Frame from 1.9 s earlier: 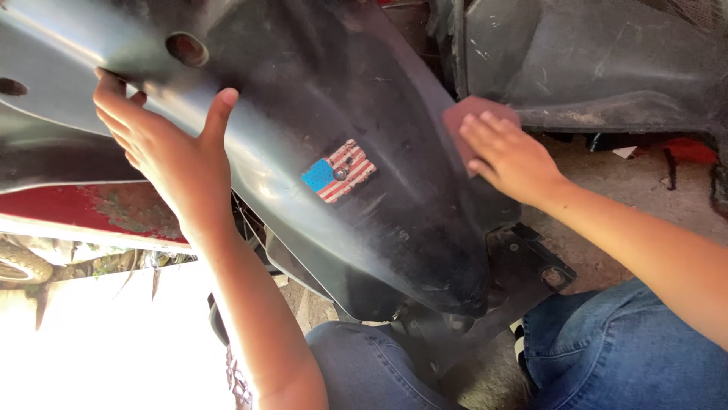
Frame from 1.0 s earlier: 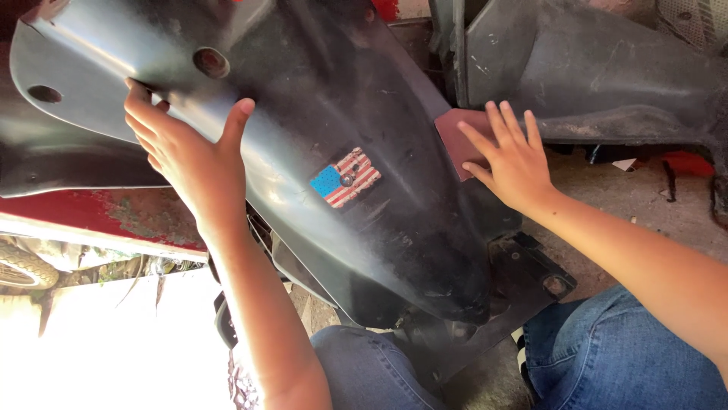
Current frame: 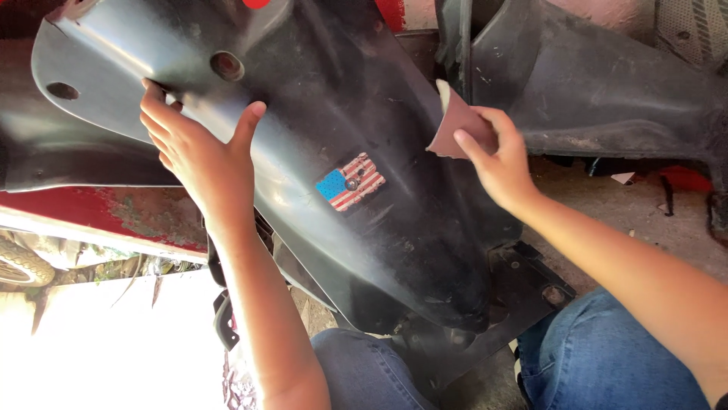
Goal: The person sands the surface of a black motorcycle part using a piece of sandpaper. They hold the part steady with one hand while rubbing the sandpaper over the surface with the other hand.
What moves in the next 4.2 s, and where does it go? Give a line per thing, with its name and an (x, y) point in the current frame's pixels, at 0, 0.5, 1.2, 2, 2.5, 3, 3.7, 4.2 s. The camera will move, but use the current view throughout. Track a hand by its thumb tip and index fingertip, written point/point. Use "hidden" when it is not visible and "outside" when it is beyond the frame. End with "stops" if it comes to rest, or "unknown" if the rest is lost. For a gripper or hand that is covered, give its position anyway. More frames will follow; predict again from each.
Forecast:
reddish-brown sandpaper sheet: (461, 125) (405, 170) (349, 186) (329, 202) (316, 214) (325, 159) (301, 176) (299, 85)
left hand: (267, 114)/(153, 90) (265, 107)/(143, 86) (254, 104)/(125, 87) (247, 96)/(123, 85) (246, 96)/(116, 82) (240, 96)/(110, 86) (200, 95)/(119, 80) (197, 101)/(123, 82)
right hand: (454, 138)/(467, 112) (400, 197)/(410, 155) (391, 205)/(354, 187) (351, 241)/(319, 222) (343, 246)/(315, 215) (350, 209)/(324, 178) (326, 217)/(295, 174) (310, 168)/(284, 113)

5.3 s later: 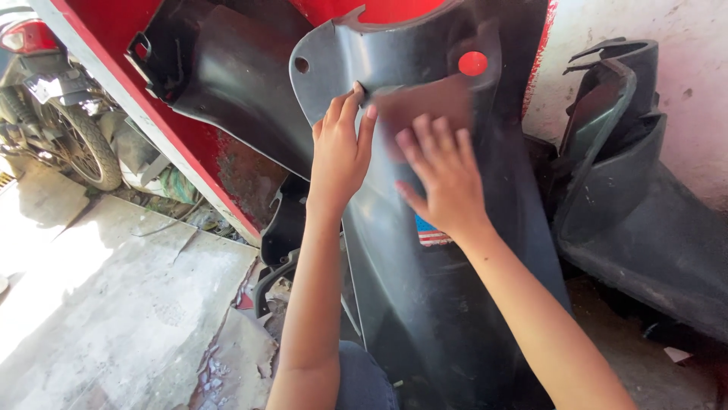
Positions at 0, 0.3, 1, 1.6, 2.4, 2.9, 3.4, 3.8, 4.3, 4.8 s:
reddish-brown sandpaper sheet: (423, 117) (448, 93) (419, 66) (441, 69) (424, 71) (425, 63) (454, 53) (435, 63) (409, 81) (417, 72)
left hand: (371, 112)/(360, 88) (370, 112)/(362, 89) (360, 126)/(368, 89) (362, 130)/(368, 90) (358, 136)/(369, 91) (360, 139)/(369, 93) (355, 139)/(366, 92) stops
right hand: (405, 172)/(415, 122) (411, 153)/(425, 105) (394, 132)/(407, 80) (405, 128)/(430, 71) (401, 130)/(423, 75) (405, 122)/(423, 71) (414, 121)/(418, 85) (407, 128)/(423, 76) (390, 137)/(405, 91) (392, 130)/(408, 80)

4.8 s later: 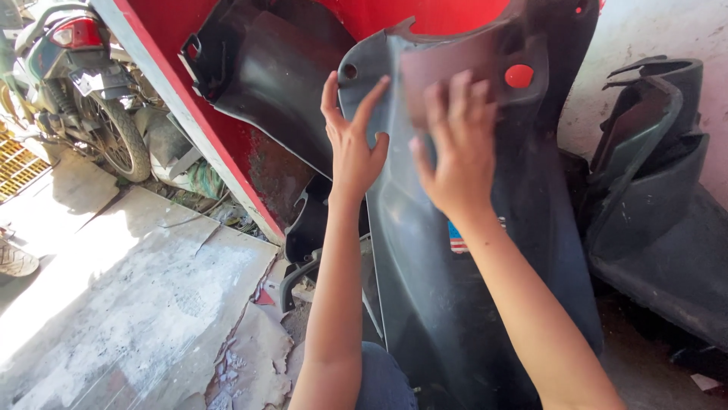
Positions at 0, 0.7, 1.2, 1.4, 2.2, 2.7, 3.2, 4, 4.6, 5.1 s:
reddish-brown sandpaper sheet: (448, 77) (440, 80) (461, 79) (445, 81) (482, 58) (443, 91) (457, 84) (444, 111) (424, 134) (435, 100)
left hand: (378, 137)/(381, 84) (384, 115)/(326, 71) (377, 116)/(326, 72) (374, 115)/(327, 71) (370, 120)/(328, 70) (369, 122)/(331, 70) (371, 123)/(332, 70) (369, 123)/(330, 68) stops
right hand: (420, 133)/(438, 85) (426, 123)/(440, 94) (433, 118)/(442, 85) (430, 123)/(434, 90) (444, 126)/(453, 85) (426, 150)/(431, 111) (443, 139)/(452, 113) (436, 158)/(422, 134) (417, 164)/(410, 130) (418, 146)/(407, 107)

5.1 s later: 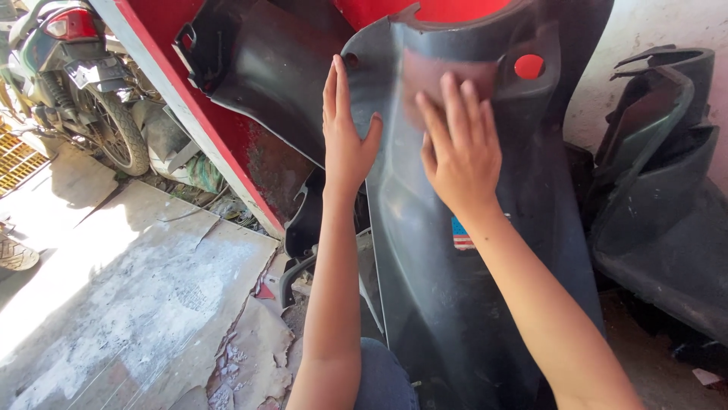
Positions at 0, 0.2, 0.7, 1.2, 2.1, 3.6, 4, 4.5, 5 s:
reddish-brown sandpaper sheet: (447, 92) (423, 109) (418, 132) (461, 97) (442, 108) (444, 151) (473, 149) (482, 153) (474, 180)
left hand: (375, 116)/(335, 57) (376, 115)/(335, 55) (376, 113)/(337, 54) (382, 108)/(336, 57) (378, 110)/(336, 59) (386, 114)/(336, 62) (386, 114)/(337, 64) (416, 120)/(333, 64) (429, 128)/(326, 68)
right hand: (428, 139)/(419, 99) (417, 147)/(409, 106) (421, 162)/(414, 130) (445, 148)/(435, 117) (423, 155)/(418, 116) (437, 195)/(427, 165) (464, 191)/(451, 163) (471, 195)/(459, 164) (473, 220)/(461, 190)

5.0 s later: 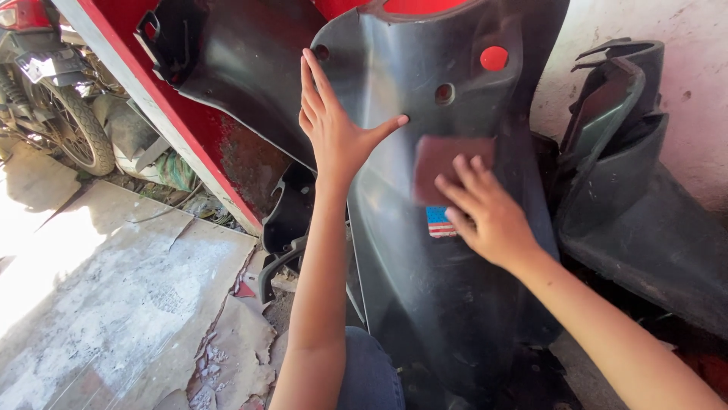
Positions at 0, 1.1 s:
reddish-brown sandpaper sheet: (453, 170) (491, 177)
left hand: (408, 118)/(302, 55) (405, 123)/(398, 52)
right hand: (452, 209)/(440, 179) (479, 198)/(490, 185)

